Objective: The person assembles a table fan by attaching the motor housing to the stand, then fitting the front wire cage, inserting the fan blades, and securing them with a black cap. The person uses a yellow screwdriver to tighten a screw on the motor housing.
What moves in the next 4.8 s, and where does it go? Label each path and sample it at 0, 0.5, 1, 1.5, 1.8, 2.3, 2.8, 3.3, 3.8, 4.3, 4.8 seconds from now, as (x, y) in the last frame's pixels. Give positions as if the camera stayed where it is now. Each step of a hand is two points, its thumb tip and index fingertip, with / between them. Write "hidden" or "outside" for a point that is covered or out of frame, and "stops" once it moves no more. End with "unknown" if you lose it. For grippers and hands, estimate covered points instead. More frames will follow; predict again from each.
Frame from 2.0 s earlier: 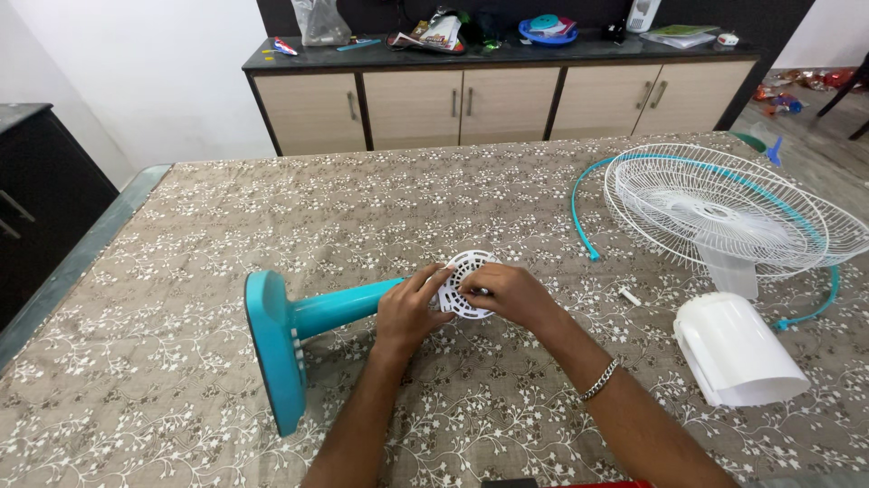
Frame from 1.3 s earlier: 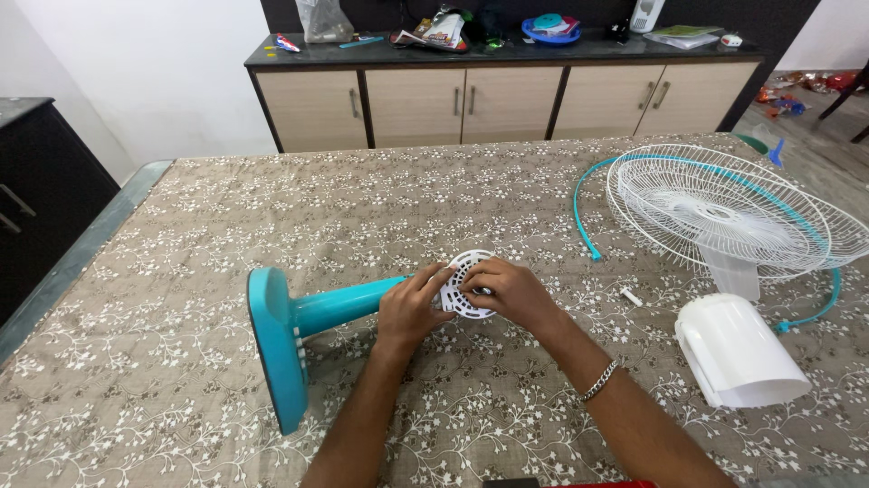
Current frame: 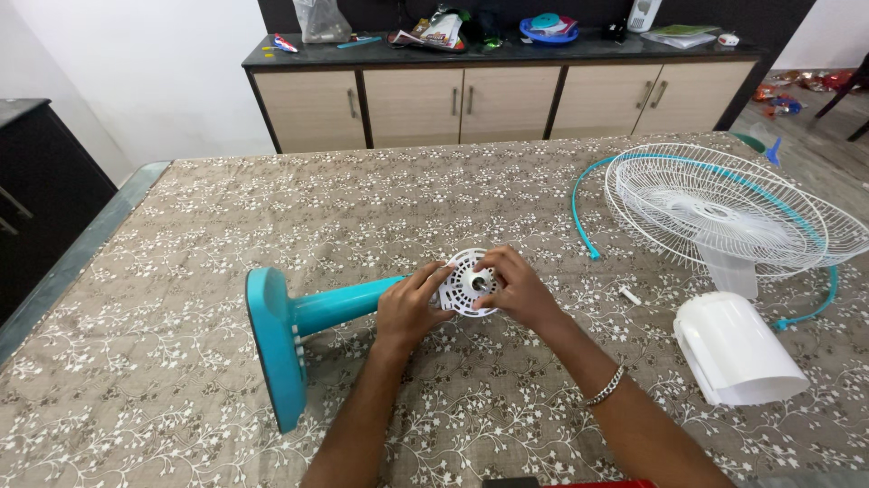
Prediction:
yellow screwdriver: hidden (533, 324) (552, 318) (560, 255) (508, 258) (480, 276) (477, 288) (477, 286) (477, 289) (469, 288) (446, 348)
right hand: (471, 309)/(479, 273) (523, 276)/(528, 287) (555, 328)/(544, 306) (558, 261)/(560, 254) (511, 260)/(505, 249) (482, 282)/(478, 267) (475, 293)/(472, 278) (477, 291)/(472, 279) (477, 294)/(472, 282) (471, 298)/(464, 268) (461, 312)/(460, 302)

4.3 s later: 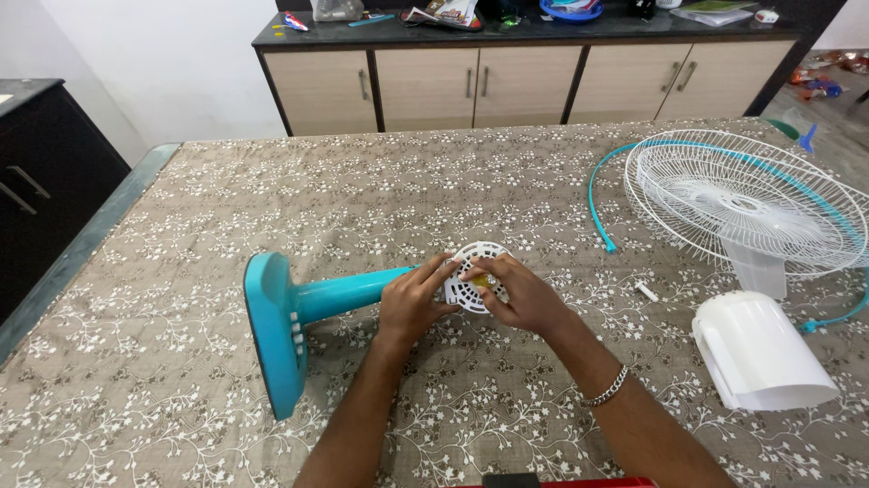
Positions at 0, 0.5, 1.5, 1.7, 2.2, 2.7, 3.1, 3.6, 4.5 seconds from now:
yellow screwdriver: (478, 281) (453, 342) (443, 402) (448, 343) (477, 277) (479, 271) (481, 271) (476, 275) hidden
left hand: (458, 309)/(458, 264) (458, 308)/(459, 263) (454, 306)/(456, 263) (453, 293)/(458, 259) (456, 307)/(456, 262) stops
right hand: (480, 290)/(473, 260) (469, 304)/(468, 295) (460, 406)/(443, 393) (453, 353)/(439, 323) (468, 291)/(475, 271) (469, 282)/(479, 265) (469, 281)/(480, 267) (480, 286)/(472, 264) (463, 315)/(454, 303)

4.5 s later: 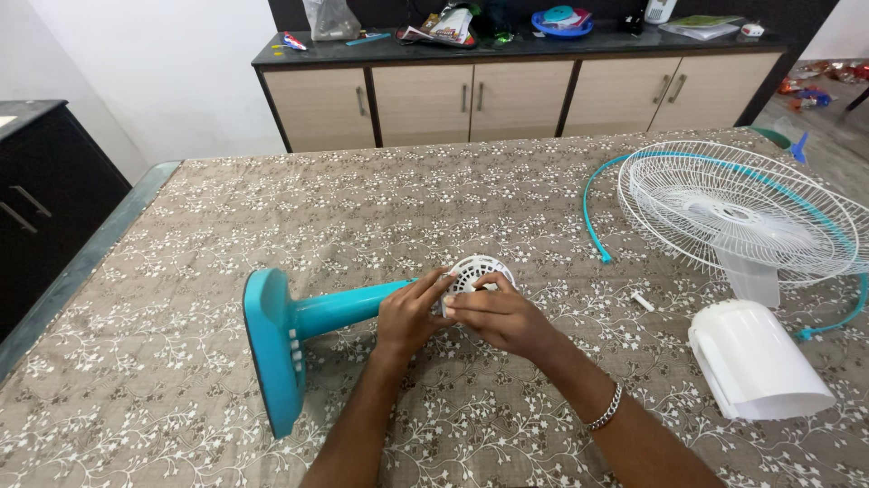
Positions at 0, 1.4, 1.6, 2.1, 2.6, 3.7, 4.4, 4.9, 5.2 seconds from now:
right hand: (461, 329)/(453, 317) (469, 317)/(467, 302) (473, 321)/(467, 301) (481, 309)/(471, 292) (476, 313)/(467, 298) (475, 320)/(476, 301) (478, 317)/(467, 303) (479, 321)/(469, 310) (472, 319)/(469, 312)

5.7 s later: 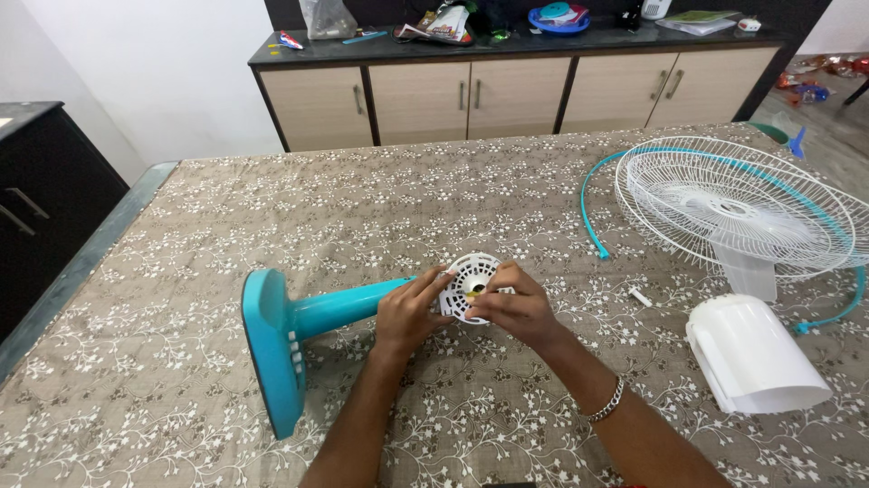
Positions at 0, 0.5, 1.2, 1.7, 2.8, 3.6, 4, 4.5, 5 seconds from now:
yellow screwdriver: (471, 297) (475, 292) (470, 282) (465, 265) (448, 269) (453, 269) hidden hidden hidden
left hand: (454, 318)/(454, 274) (454, 318)/(454, 273) (457, 321)/(453, 271) (471, 324)/(450, 268) (476, 327)/(444, 272) stops
right hand: (471, 320)/(471, 300) (470, 316)/(471, 301) (485, 290)/(469, 276) (466, 271)/(459, 254) (449, 277)/(438, 263) (459, 277)/(451, 261) (453, 285)/(446, 269) (455, 288)/(450, 272) (455, 292)/(441, 280)

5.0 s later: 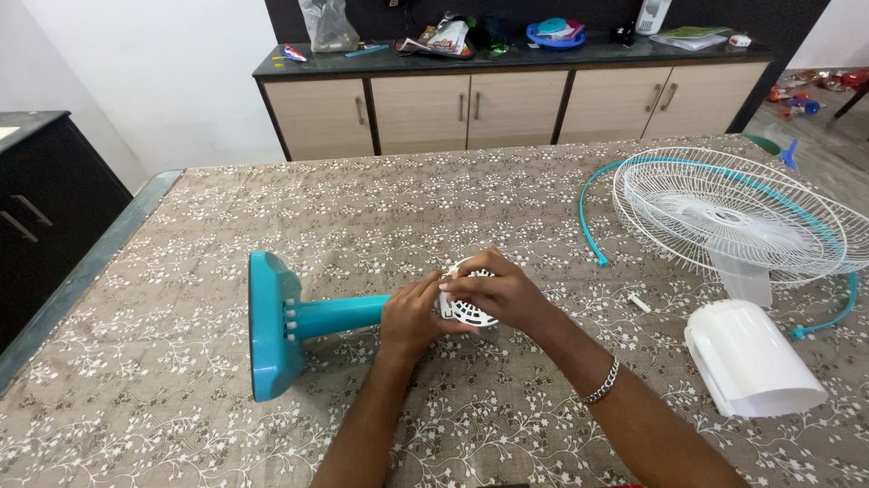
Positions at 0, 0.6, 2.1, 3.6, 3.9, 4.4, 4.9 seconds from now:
teal fan stand with white motor housing: (364, 312) (363, 312) (364, 312) (363, 316) (360, 304) (345, 302) (351, 303)
yellow screwdriver: hidden hidden hidden (562, 295) (572, 312) stops
small white plastic knob pin: (638, 302) (638, 302) (638, 302) (638, 302) (638, 302) (633, 296) (578, 267)
left hand: (476, 336)/(442, 278) (475, 337)/(446, 279) (476, 336)/(446, 279) (473, 344)/(446, 267) (462, 349)/(450, 272) (448, 344)/(436, 282) (462, 342)/(446, 271)
right hand: (456, 298)/(442, 285) (462, 290)/(452, 271) (459, 294)/(448, 273) (544, 296)/(551, 280) (552, 286)/(556, 279) (616, 299)/(625, 292) (571, 274)/(567, 258)

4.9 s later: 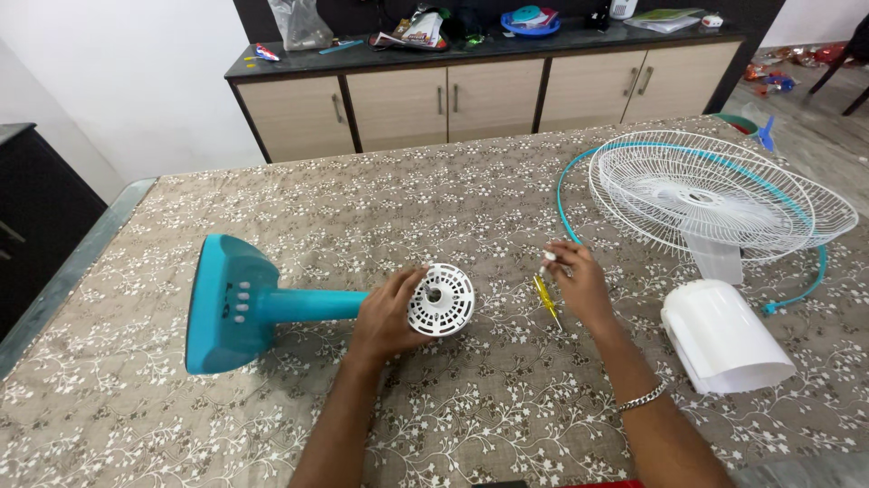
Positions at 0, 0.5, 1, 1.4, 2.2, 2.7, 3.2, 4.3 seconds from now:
small white plastic knob pin: (550, 256) (476, 309) (472, 311) stops
left hand: (442, 337)/(423, 268) (435, 327)/(406, 278) (431, 321)/(398, 282) stops
right hand: (548, 263)/(544, 248) (481, 312)/(477, 305) (479, 318)/(478, 310) (477, 321)/(476, 317) (474, 321)/(473, 317) (481, 308)/(480, 325) (476, 323)/(473, 313) (478, 324)/(471, 306)

